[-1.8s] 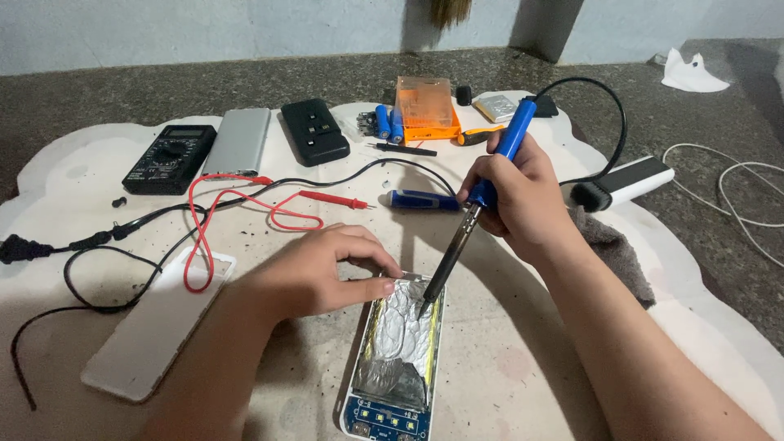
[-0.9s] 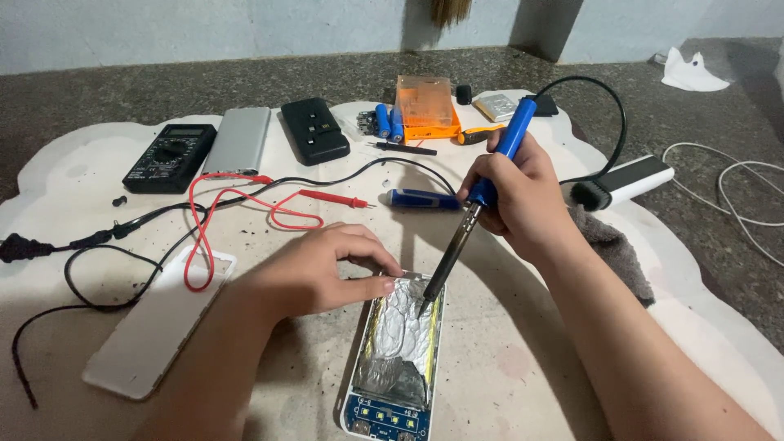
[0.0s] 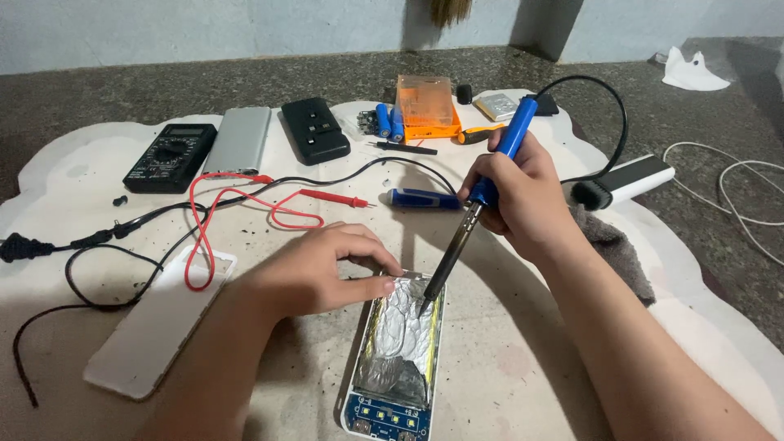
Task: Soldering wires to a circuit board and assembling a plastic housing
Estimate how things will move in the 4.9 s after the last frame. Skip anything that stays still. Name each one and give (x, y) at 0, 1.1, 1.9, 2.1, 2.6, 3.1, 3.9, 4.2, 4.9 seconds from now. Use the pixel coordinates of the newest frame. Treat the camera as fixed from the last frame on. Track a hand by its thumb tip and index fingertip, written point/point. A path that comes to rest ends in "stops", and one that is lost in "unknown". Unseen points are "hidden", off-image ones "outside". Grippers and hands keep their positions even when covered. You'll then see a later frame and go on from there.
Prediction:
right hand: (479, 160)/(488, 140) (465, 171)/(474, 147) stops

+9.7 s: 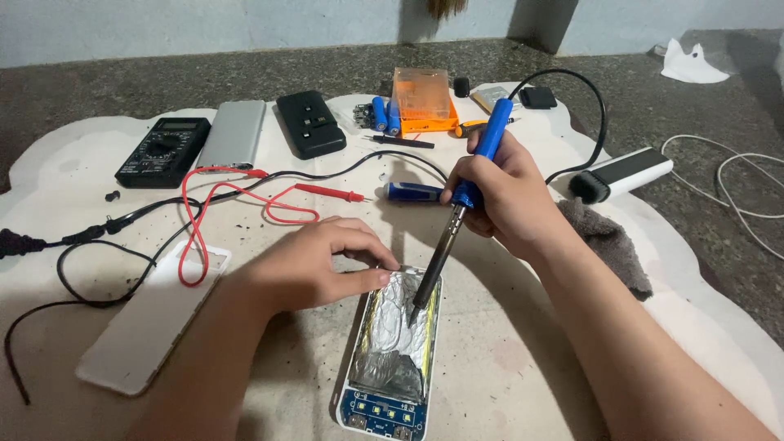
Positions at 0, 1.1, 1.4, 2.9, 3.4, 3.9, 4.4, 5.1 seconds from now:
blue-handled soldering iron: (458, 212) (453, 207) (445, 210) (446, 208) (446, 209) (446, 208) (445, 208) (440, 212)

